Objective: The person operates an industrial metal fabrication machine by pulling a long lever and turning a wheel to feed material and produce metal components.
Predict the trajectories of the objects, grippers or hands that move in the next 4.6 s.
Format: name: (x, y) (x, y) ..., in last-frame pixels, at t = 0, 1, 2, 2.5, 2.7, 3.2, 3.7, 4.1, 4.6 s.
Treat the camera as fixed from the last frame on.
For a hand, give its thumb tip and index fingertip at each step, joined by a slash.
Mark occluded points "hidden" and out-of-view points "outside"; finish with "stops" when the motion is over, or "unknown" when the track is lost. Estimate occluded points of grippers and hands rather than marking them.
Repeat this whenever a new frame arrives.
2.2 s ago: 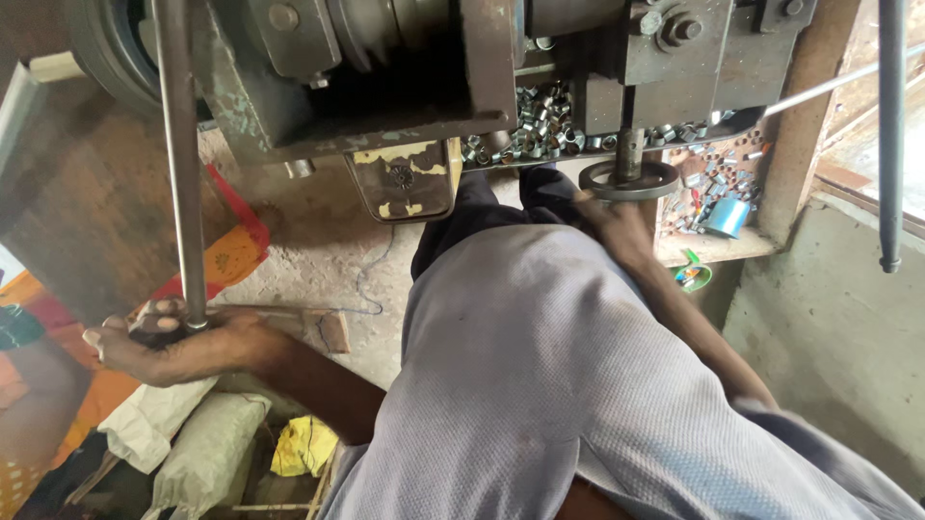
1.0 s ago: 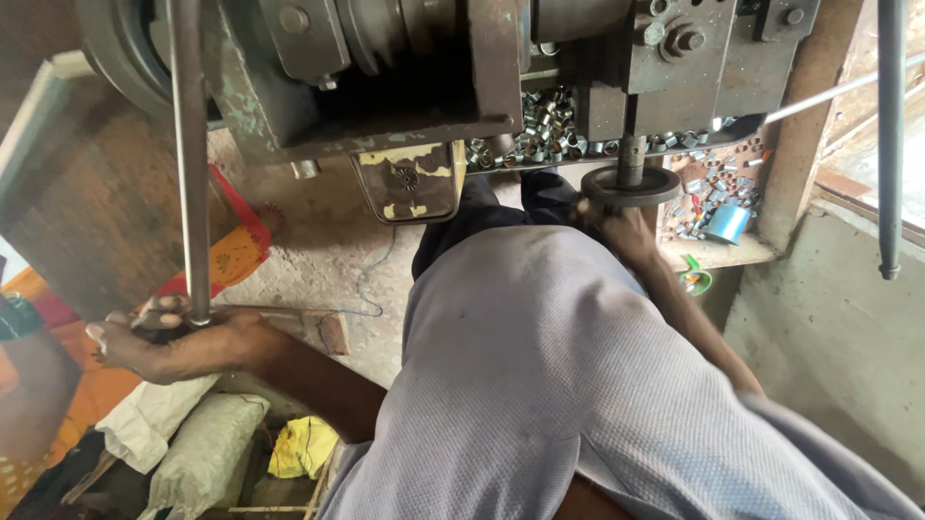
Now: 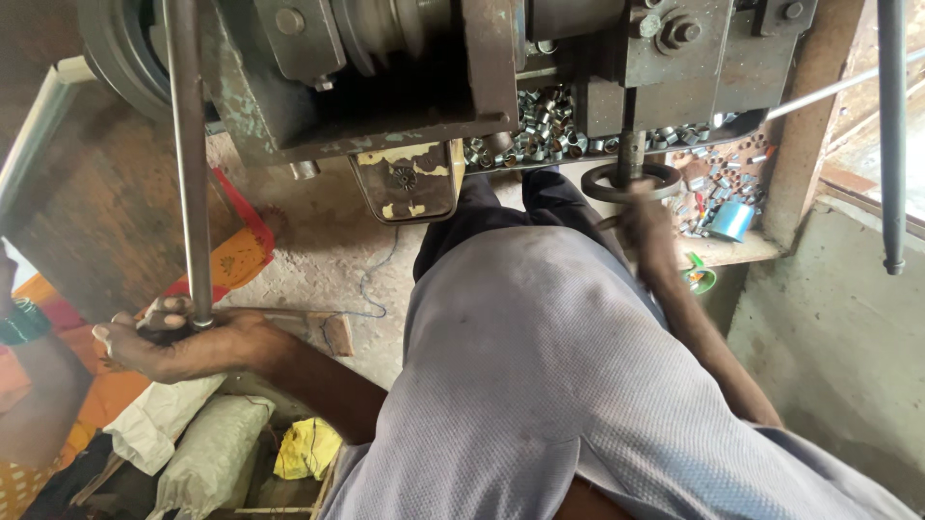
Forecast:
left hand: (109, 335)/(127, 321) (91, 337)/(115, 321) (87, 338)/(136, 331) (94, 330)/(115, 316) (94, 334)/(120, 318) (81, 333)/(105, 317) (94, 337)/(114, 317) stops
right hand: (647, 194)/(621, 194) (613, 214)/(598, 216) (708, 156)/(646, 162) (586, 186)/(581, 190) (649, 214)/(635, 210) (581, 190)/(577, 191) (598, 203)/(592, 210) (712, 157)/(651, 163) (691, 170)/(641, 173)

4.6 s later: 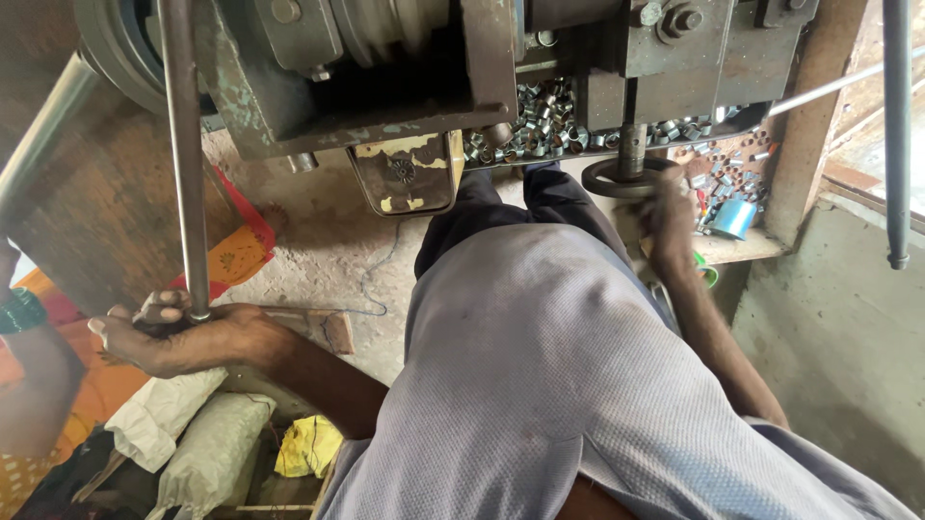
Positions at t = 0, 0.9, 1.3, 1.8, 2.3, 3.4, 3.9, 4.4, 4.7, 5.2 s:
long steel lever: (186, 149) (180, 154) (179, 154) (179, 152) (181, 149) (206, 154) (183, 137) stops
left hand: (96, 331)/(117, 312) (98, 335)/(119, 321) (90, 337)/(116, 319) (93, 335)/(122, 318) (94, 334)/(118, 313) (143, 335)/(155, 316) (102, 324)/(121, 308) (96, 329)/(123, 313) (98, 332)/(129, 316) (103, 335)/(122, 310)
right hand: (691, 170)/(642, 174) (598, 185)/(596, 189) (614, 182)/(601, 180) (711, 158)/(650, 167) (713, 157)/(646, 166) (590, 197)/(590, 192) (579, 192)/(584, 212) (606, 208)/(596, 212) (714, 163)/(651, 166) (706, 154)/(645, 163)

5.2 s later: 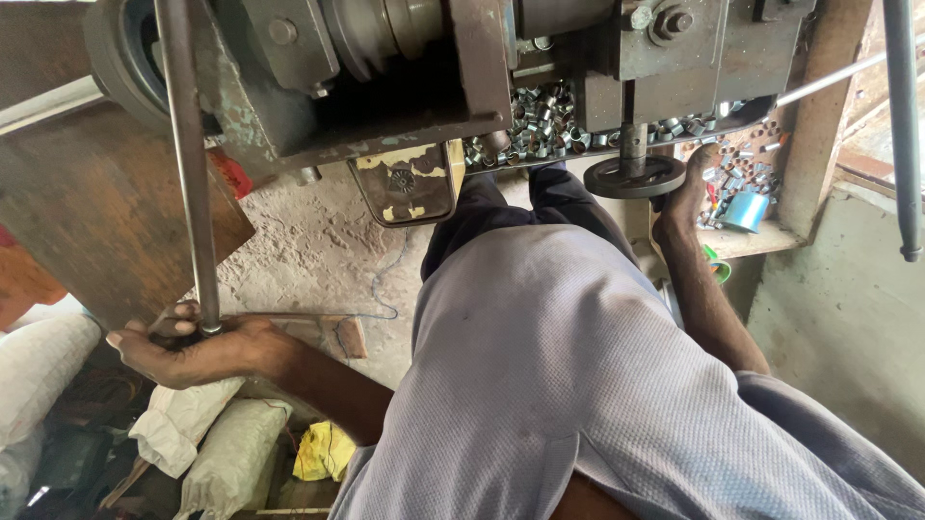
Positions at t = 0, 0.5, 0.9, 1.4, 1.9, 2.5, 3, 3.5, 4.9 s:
left hand: (122, 347)/(139, 322) (123, 339)/(134, 322) (148, 346)/(151, 326) (116, 341)/(143, 323) (116, 345)/(141, 329) (118, 345)/(140, 322) (125, 342)/(146, 324) (103, 353)/(129, 330) (127, 348)/(146, 317)
right hand: (714, 150)/(652, 161) (611, 185)/(603, 194) (590, 197)/(591, 198) (647, 204)/(625, 208) (708, 159)/(663, 163) (722, 154)/(655, 159) (657, 205)/(644, 202) (591, 190)/(584, 184) (663, 174)/(634, 191)

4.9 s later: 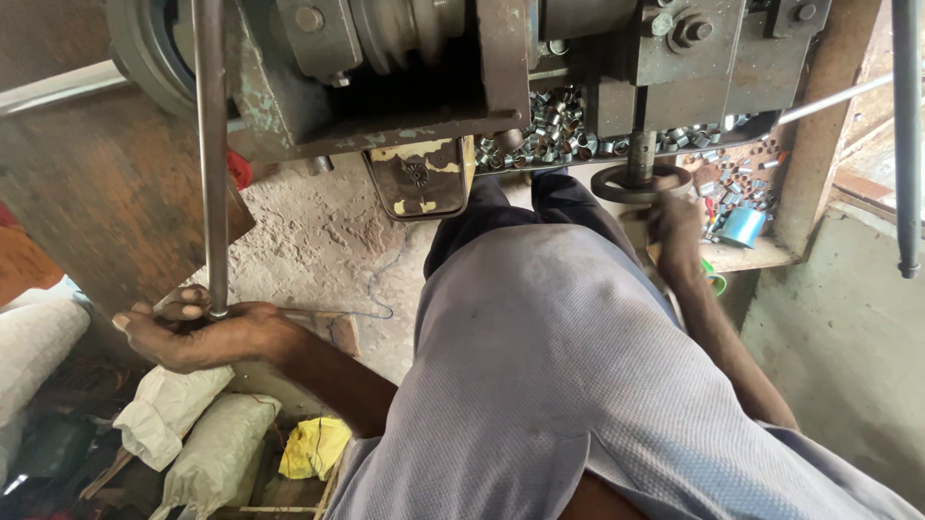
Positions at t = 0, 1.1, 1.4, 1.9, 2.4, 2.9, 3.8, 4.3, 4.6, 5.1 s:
left hand: (130, 332)/(150, 303) (106, 324)/(150, 316) (109, 325)/(148, 314) (114, 321)/(149, 304) (119, 328)/(165, 316) (122, 327)/(155, 316) (106, 327)/(141, 308) (115, 331)/(153, 307) (114, 330)/(156, 316) (123, 331)/(159, 313)
right hand: (667, 181)/(637, 198) (647, 211)/(635, 210) (597, 207)/(600, 205) (723, 160)/(661, 168) (665, 181)/(626, 205) (620, 220)/(599, 222) (620, 204)/(610, 212) (719, 163)/(659, 170) (720, 166)/(660, 170) (663, 212)/(642, 217)

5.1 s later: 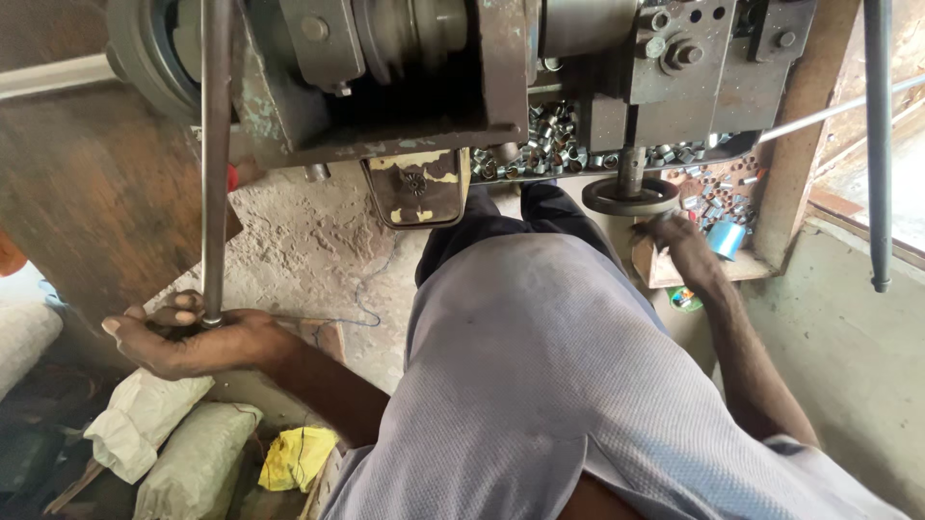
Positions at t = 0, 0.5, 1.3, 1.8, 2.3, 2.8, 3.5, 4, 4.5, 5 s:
long steel lever: (215, 156) (207, 154) (204, 152) (203, 153) (208, 154) (221, 155) (216, 139) (217, 138) (213, 139) (232, 138)
left hand: (113, 332)/(150, 315) (99, 329)/(141, 324) (103, 330)/(135, 310) (98, 332)/(138, 317) (104, 328)/(150, 324) (122, 339)/(152, 319) (98, 321)/(149, 314) (105, 324)/(141, 303) (109, 320)/(145, 308) (142, 326)/(166, 296)
right hand: (652, 224)/(631, 228) (587, 210)/(585, 205) (709, 180)/(648, 183) (711, 173)/(641, 181) (656, 210)/(641, 215) (601, 214)/(583, 208) (693, 184)/(648, 197) (706, 177)/(647, 183) (610, 195)/(605, 193) (619, 192)/(605, 186)

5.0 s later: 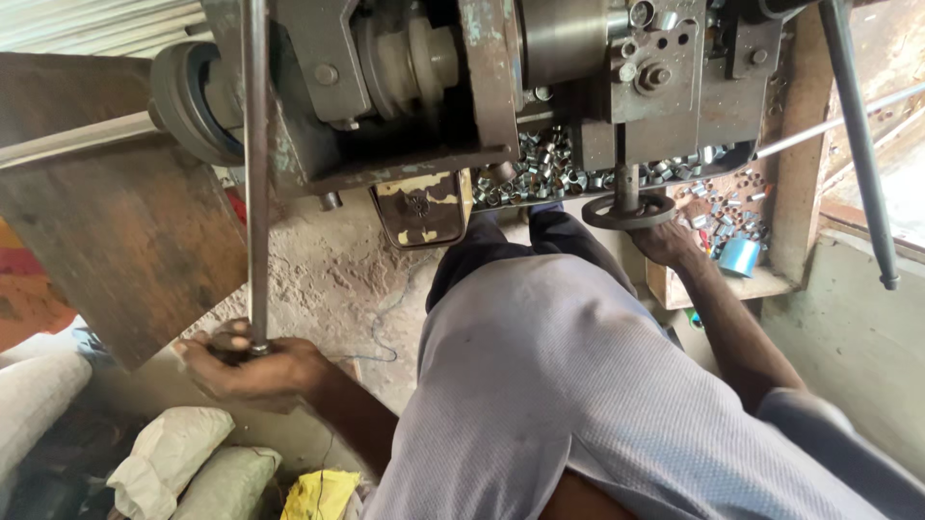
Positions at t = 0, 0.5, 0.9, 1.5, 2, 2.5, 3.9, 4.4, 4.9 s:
left hand: (176, 353)/(197, 326) (140, 353)/(173, 334) (146, 352)/(178, 338) (149, 354)/(184, 346) (148, 352)/(181, 343) (194, 366)/(184, 338) (145, 355)/(181, 341) stops
right hand: (619, 213)/(604, 208) (612, 220)/(605, 224) (713, 198)/(654, 203) (699, 203)/(651, 213) (645, 243)/(623, 247) (584, 233)/(578, 234) (704, 194)/(651, 202) (694, 186)/(643, 196) (633, 216)/(628, 215)

